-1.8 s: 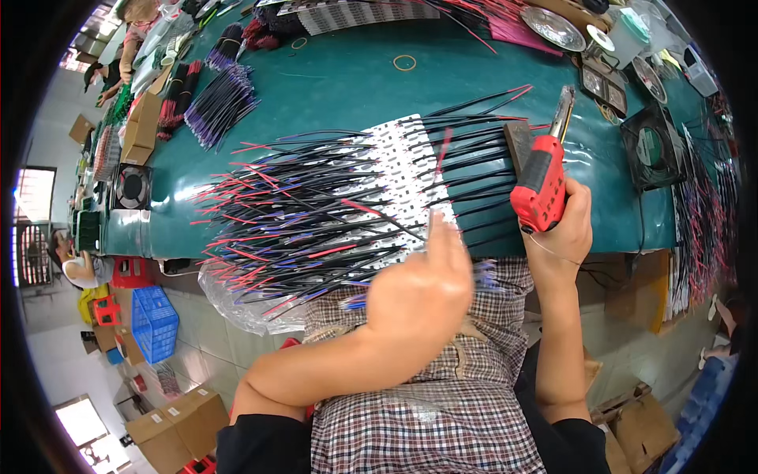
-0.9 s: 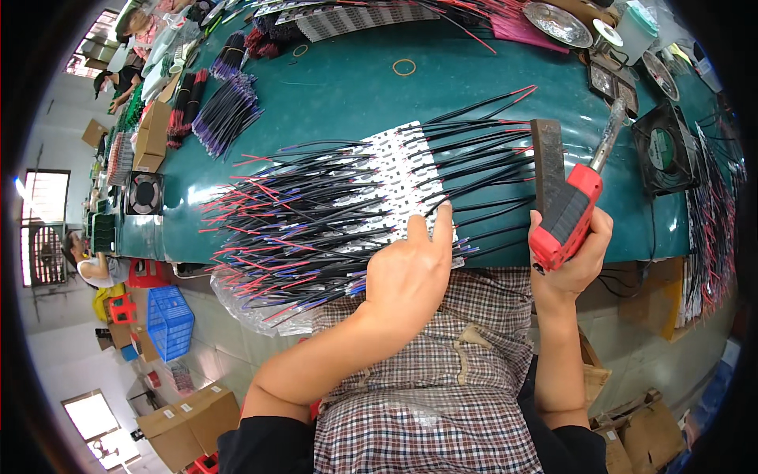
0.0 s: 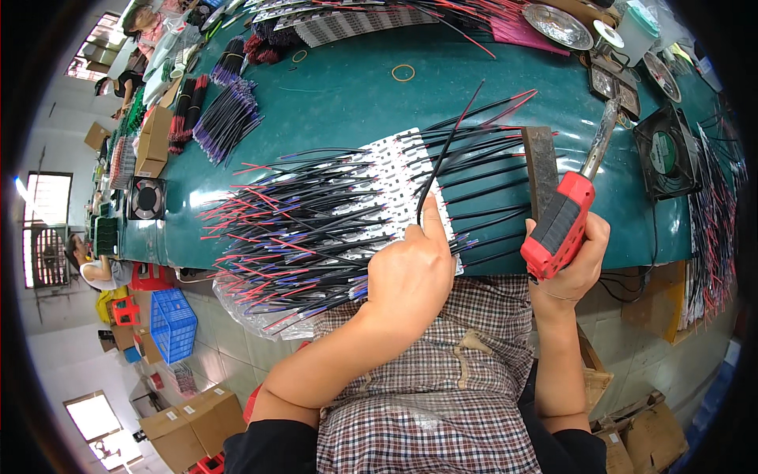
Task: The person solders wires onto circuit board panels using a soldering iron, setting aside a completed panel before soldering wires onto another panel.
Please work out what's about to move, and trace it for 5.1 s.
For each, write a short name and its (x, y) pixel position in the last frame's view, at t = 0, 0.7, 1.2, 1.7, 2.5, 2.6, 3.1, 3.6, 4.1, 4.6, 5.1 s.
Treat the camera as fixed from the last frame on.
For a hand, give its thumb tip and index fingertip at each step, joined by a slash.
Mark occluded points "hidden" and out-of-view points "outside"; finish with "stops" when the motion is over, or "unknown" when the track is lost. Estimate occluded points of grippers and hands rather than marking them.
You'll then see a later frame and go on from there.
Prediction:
red soldering iron gun: (563, 217) (553, 211) (546, 207) (540, 200) (539, 199) (541, 197) (559, 209) (531, 195) (599, 218) (550, 272) (583, 271)
white circuit board panel with wires: (380, 209) (380, 209) (380, 209) (380, 209) (380, 209) (380, 209) (376, 230) (362, 230) stops
handful of black wires with blue tips: (454, 248) (380, 250) (429, 205) (370, 222) (417, 192) (489, 194) (384, 172) (344, 191) (208, 153) (376, 150) (377, 153)
dark metal weight bar: (544, 187) (523, 162) (523, 162) (523, 162) (523, 162) (523, 162) (526, 189) (499, 174) (520, 191) stops
left hand: (441, 259)/(425, 197) (453, 230)/(443, 214) (426, 219)/(387, 171) (436, 192)/(419, 159) (397, 208)/(367, 146) (441, 201)/(432, 138) (377, 181)/(362, 157) (340, 202)/(324, 166) (213, 143)/(222, 118) (375, 160)/(364, 167) (377, 164)/(364, 162)

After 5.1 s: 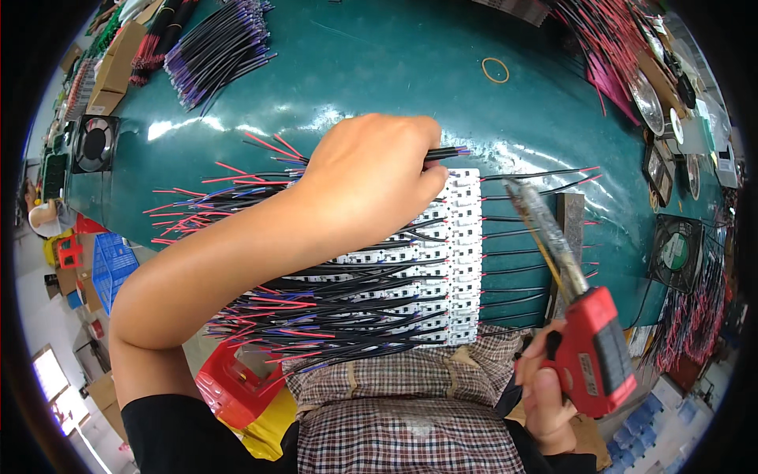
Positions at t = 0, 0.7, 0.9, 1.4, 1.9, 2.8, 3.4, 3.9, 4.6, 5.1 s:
red soldering iron gun: (593, 337) (554, 307) (552, 304) (550, 305) (556, 313) (562, 319) (576, 320) (560, 330) (546, 321) (555, 327)
handful of black wires with blue tips: (436, 154) (452, 157) (457, 157) (466, 158) (463, 152) (484, 171) (452, 142) (451, 180) (463, 186) (468, 183)
left hand: (434, 169)/(412, 158) (434, 169)/(419, 161) (435, 169)/(418, 161) (435, 169)/(422, 163) (430, 164)/(420, 157) (437, 177)/(426, 168) (455, 148)/(440, 132) (441, 190)/(423, 177) stops
right hand: (510, 369)/(542, 327) (499, 329)/(504, 321) (498, 325)/(504, 317) (498, 326)/(504, 315) (501, 333)/(509, 316) (504, 333)/(510, 325) (517, 336)/(522, 328) (504, 350)/(516, 325) (497, 339)/(500, 332) (499, 345)/(511, 327)

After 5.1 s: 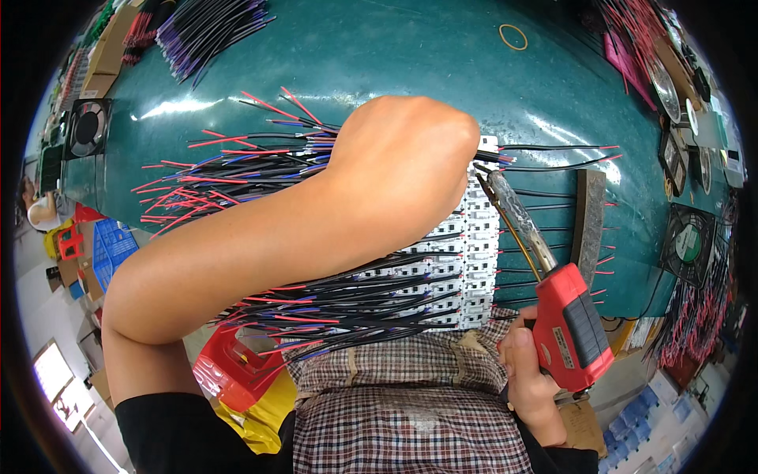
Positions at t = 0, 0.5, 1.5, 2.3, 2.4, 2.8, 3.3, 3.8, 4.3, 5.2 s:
red soldering iron gun: (570, 315) (564, 312) (578, 324) (559, 331) (556, 328) (553, 325) (560, 333) (554, 328) (559, 336) (574, 341)
handful of black wires with blue tips: (483, 155) (475, 144) (481, 141) (473, 169) (473, 169) (481, 175) (487, 175) (483, 170) (489, 177) (356, 389)
left hand: (448, 161)/(433, 151) (447, 159)/(435, 145) (460, 154)/(442, 144) (448, 181)/(434, 163) (445, 180)/(433, 165) (447, 183)/(435, 170) (450, 181)/(435, 170) (444, 182)/(432, 172) (447, 184)/(434, 174) (358, 374)/(379, 349)
right hand: (510, 332)/(523, 313) (511, 327)/(511, 326) (515, 339)/(531, 315) (496, 351)/(503, 335) (492, 350)/(499, 336) (492, 345)/(500, 332) (497, 349)/(505, 334) (493, 347)/(501, 333) (493, 354)/(500, 341) (519, 353)/(527, 333)

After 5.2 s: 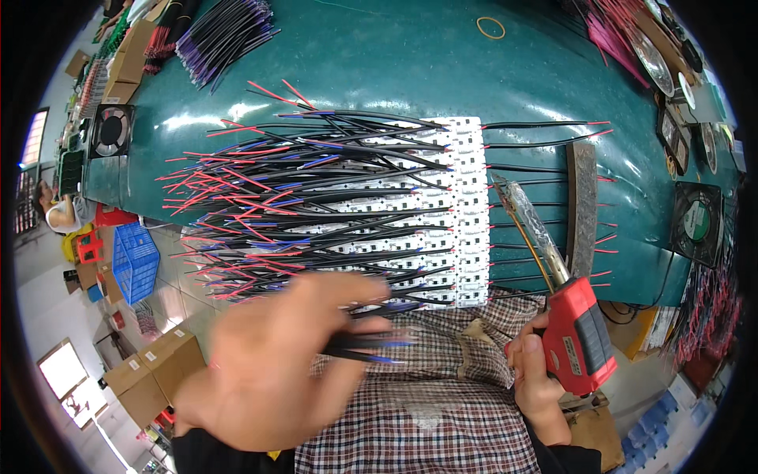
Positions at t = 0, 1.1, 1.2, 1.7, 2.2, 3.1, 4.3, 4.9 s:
red soldering iron gun: (579, 325) (550, 314) (550, 313) (561, 323) (554, 320) (569, 329) (553, 333) (556, 337)
handful of black wires with blue tips: (343, 347) (456, 168) (457, 167) (465, 164) (463, 162) (460, 159) (454, 197) (459, 194)
left hand: (348, 335)/(364, 306) (441, 183)/(428, 169) (441, 182)/(427, 170) (441, 176)/(426, 173) (439, 173)/(424, 170) (447, 179)/(433, 171) (448, 205)/(434, 196) (447, 205)/(435, 193)
right hand: (522, 337)/(531, 317) (492, 333)/(497, 319) (491, 333)/(496, 320) (498, 340)/(507, 323) (494, 340)/(504, 321) (512, 339)/(519, 329) (492, 352)/(500, 336) (496, 353)/(504, 338)

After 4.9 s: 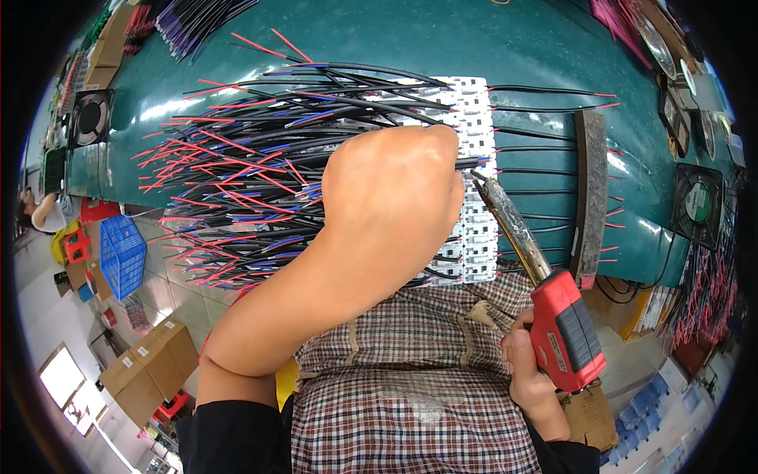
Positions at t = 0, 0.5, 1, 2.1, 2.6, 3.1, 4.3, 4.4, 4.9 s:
red soldering iron gun: (565, 320) (559, 321) (570, 326) (561, 335) (556, 328) (562, 333) (558, 333) stops
handful of black wires with blue tips: (464, 162) (467, 160) (471, 157) (461, 187) (469, 188) (470, 186) (479, 189) (479, 190) (481, 196)
left hand: (450, 174)/(436, 162) (449, 172)/(438, 161) (446, 170)/(435, 161) (451, 193)/(440, 187) (455, 194)/(442, 194) (452, 192)/(438, 191) (452, 196)/(441, 200) stops

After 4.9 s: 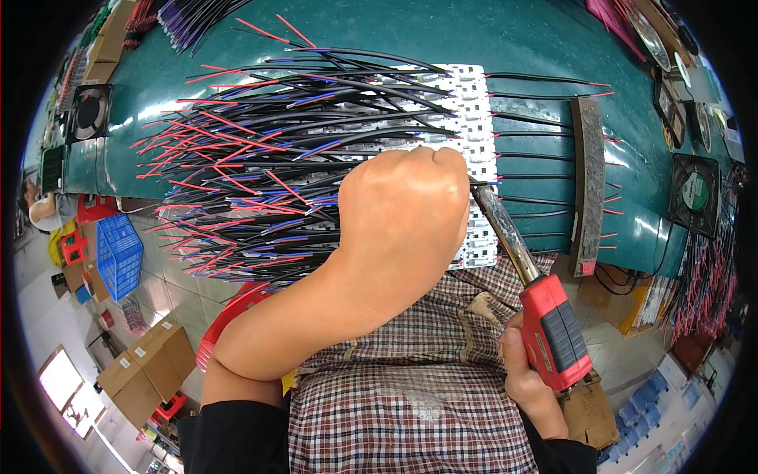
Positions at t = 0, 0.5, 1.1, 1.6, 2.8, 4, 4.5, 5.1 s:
red soldering iron gun: (553, 321) (565, 330) (570, 331) (566, 343) (556, 336) (597, 334) (702, 388) (677, 360)
handful of black wires with blue tips: (477, 182) (475, 180) (469, 170) (466, 194) (335, 209) (341, 203) hidden hidden
left hand: (447, 187)/(439, 186) (449, 185)/(438, 186) (456, 177)/(447, 168) (447, 193)/(448, 192) (449, 194)/(446, 198) (454, 195)/(451, 196) (264, 25)/(261, 22) (232, 25)/(231, 9)
right hand: (497, 338)/(505, 324) (504, 344)/(512, 328) (509, 342)/(516, 323) (509, 353)/(514, 339) (500, 349)/(508, 335) (550, 336)/(555, 324) (702, 361)/(713, 362) (660, 340)/(670, 330)

